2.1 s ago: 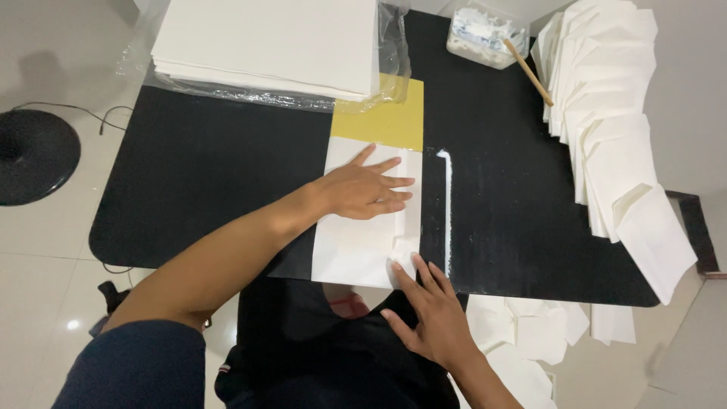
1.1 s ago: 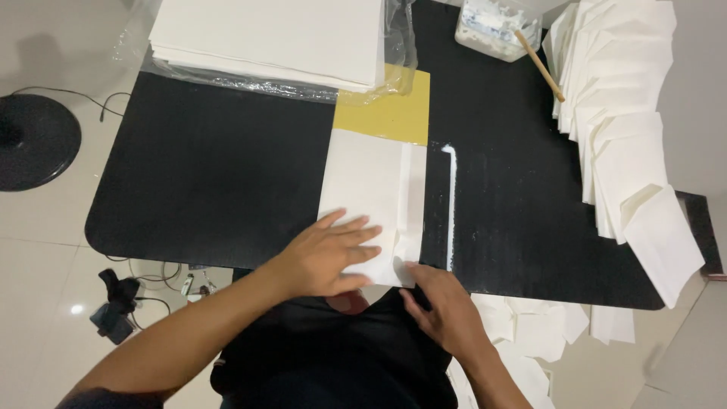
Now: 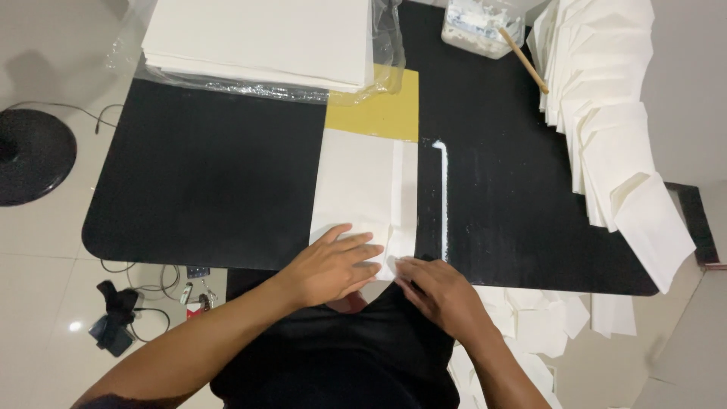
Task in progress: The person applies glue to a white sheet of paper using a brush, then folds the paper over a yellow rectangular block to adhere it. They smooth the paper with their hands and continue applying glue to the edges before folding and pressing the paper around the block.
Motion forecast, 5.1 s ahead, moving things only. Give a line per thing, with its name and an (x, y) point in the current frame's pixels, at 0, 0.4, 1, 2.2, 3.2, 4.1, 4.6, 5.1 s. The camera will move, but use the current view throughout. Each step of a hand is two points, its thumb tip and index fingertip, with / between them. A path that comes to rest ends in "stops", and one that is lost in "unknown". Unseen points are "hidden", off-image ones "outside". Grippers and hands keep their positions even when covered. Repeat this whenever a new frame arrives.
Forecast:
white folded paper sheet: (365, 204) (366, 206) (366, 205) (365, 200) (368, 187) (364, 199) stops
left hand: (371, 279)/(378, 270) (361, 286)/(371, 269) (350, 285)/(348, 246) (337, 248)/(348, 229) (338, 228)/(366, 199) (333, 215)/(344, 192) (365, 207)/(362, 203) (366, 196)/(365, 179)
right hand: (401, 288)/(395, 266) (387, 293)/(387, 267) (383, 290)/(386, 260) (398, 264)/(391, 224) (396, 236)/(383, 186) (392, 226)/(409, 189) (385, 220)/(385, 211) (378, 206)/(382, 194)

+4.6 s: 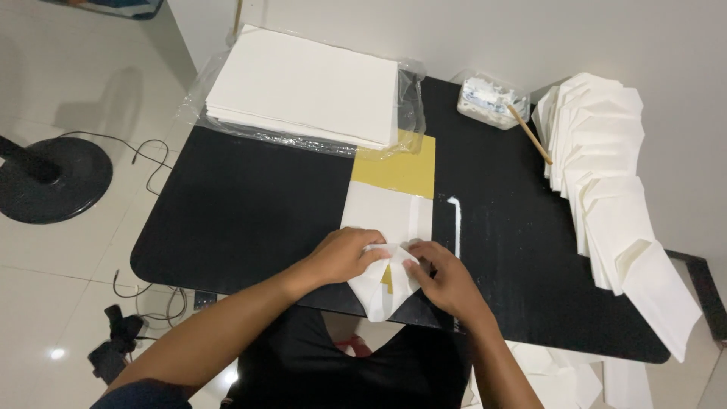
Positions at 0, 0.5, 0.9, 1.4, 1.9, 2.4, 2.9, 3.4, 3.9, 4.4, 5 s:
left hand: (386, 250)/(383, 247) (388, 240)/(387, 224) (367, 268)/(383, 244) (378, 283)/(382, 237) (371, 246)/(380, 242) (375, 273)/(386, 239) (378, 294)/(381, 251) (375, 317)/(383, 247) (374, 248)/(369, 210) (372, 247)/(371, 237) (363, 264)/(372, 262)
right hand: (404, 263)/(404, 255) (399, 250)/(401, 240) (401, 282)/(394, 258) (389, 262)/(389, 231) (401, 257)/(395, 234) (396, 257)/(388, 228) (408, 292)/(406, 264) (376, 313)/(397, 273) (404, 262)/(412, 243) (401, 256)/(404, 248) (403, 271)/(393, 258)

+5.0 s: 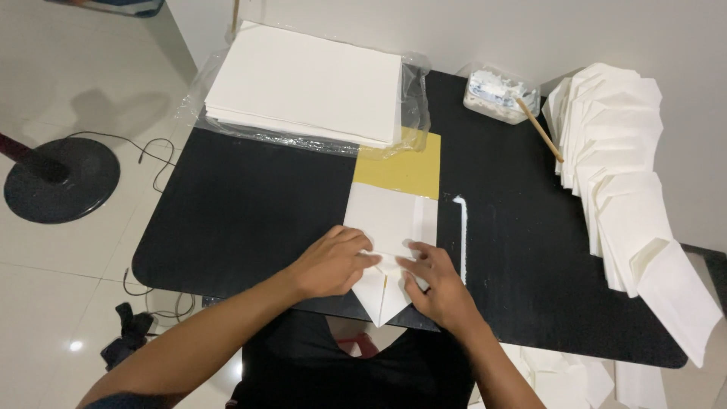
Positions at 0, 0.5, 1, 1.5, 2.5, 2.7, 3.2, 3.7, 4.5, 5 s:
white folded paper sheet: (389, 244) (389, 245) (387, 246) (382, 265) (385, 262) (386, 258) (383, 262) (381, 255) (389, 255) (389, 256)
wooden glue brush: (538, 128) (538, 128) (538, 128) (538, 128) (538, 128) (538, 128) (544, 125) (550, 103) (606, 110) (556, 250)
left hand: (365, 265)/(374, 264) (361, 283)/(387, 277) (364, 341)/(384, 283) (365, 326)/(381, 305) (380, 289)/(376, 283) (382, 286)/(376, 284) (369, 291)/(377, 273) (370, 271)/(375, 269) (370, 261)/(363, 263) (373, 255)/(368, 259)
right hand: (406, 273)/(396, 259) (406, 294)/(387, 276) (377, 335)/(390, 287) (401, 331)/(396, 309) (384, 296)/(409, 272) (387, 293)/(404, 272) (530, 160)/(557, 146) (566, 108)/(556, 111) (639, 121)/(637, 123) (575, 248)/(574, 237)

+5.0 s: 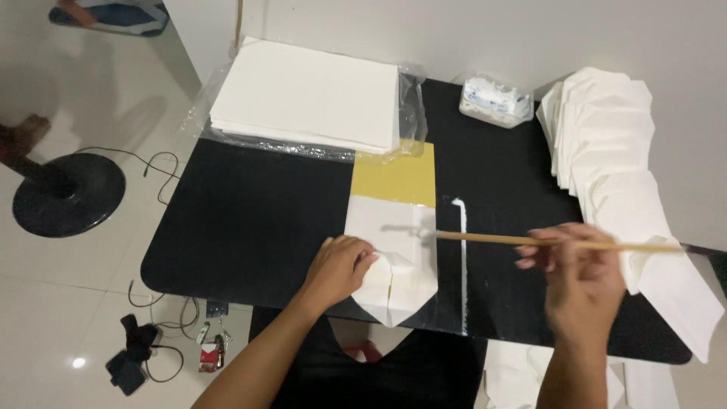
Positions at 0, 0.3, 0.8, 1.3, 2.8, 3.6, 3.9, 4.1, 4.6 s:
wooden glue brush: (551, 242) (498, 275) (475, 264) (516, 266) (498, 259) (476, 261) (510, 258) (495, 256) (572, 191)
left hand: (375, 256)/(370, 261) (375, 253)/(369, 262) (377, 259)/(373, 261) (376, 259)/(373, 262) (368, 276)/(370, 252) stops
right hand: (570, 240)/(568, 231) (502, 270)/(501, 271) (478, 260)/(477, 259) (518, 267)/(512, 258) (493, 257)/(510, 260) (473, 254)/(483, 266) (513, 253)/(522, 258) (494, 251)/(502, 257) (599, 184)/(602, 199)

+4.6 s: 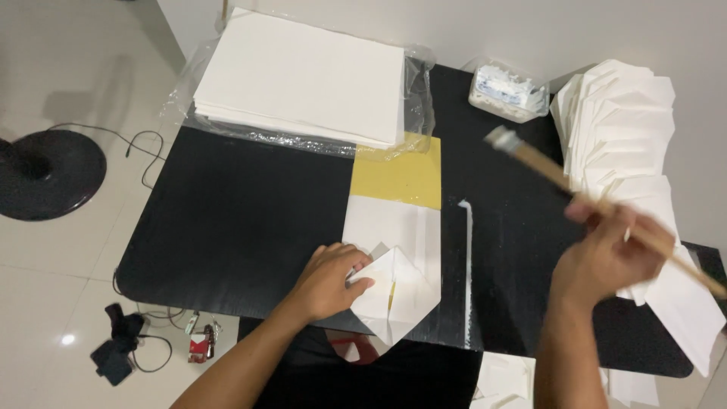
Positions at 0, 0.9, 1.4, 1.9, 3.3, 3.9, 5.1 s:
wooden glue brush: (602, 209) (554, 124) (554, 124) (554, 124) (554, 124) (554, 124) (560, 112)
left hand: (371, 281)/(369, 270) (369, 278)/(372, 261) (365, 276)/(366, 258) (365, 277)/(375, 261) (384, 297)/(383, 275) (388, 285)/(383, 264) (399, 304)/(398, 265)
right hand: (629, 201)/(632, 218) (484, 180)/(501, 166) (420, 290)/(418, 242) (414, 280)/(411, 253) (400, 304)/(416, 253) (389, 287)/(415, 229) (573, 120)/(579, 118)

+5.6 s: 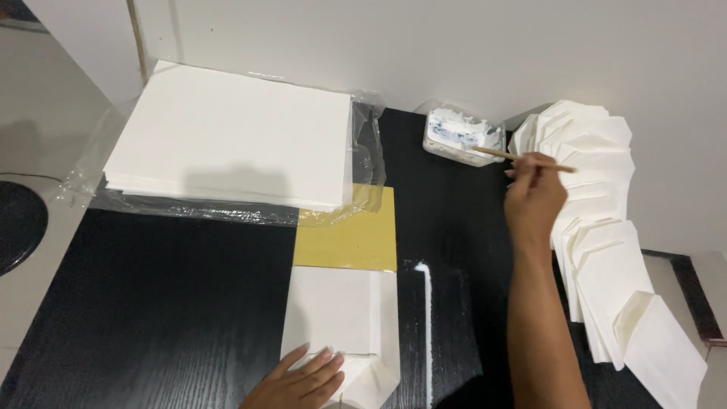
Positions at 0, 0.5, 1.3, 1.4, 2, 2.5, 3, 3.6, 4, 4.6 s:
white folded paper sheet: (341, 335) (338, 347) (337, 348) stops
wooden glue brush: (520, 158) (555, 245) outside outside outside outside outside outside outside outside
left hand: outside/(342, 377) outside outside outside outside/(329, 376) stops
right hand: (532, 158)/(522, 161) (622, 239)/(592, 241) outside outside outside outside outside outside outside outside

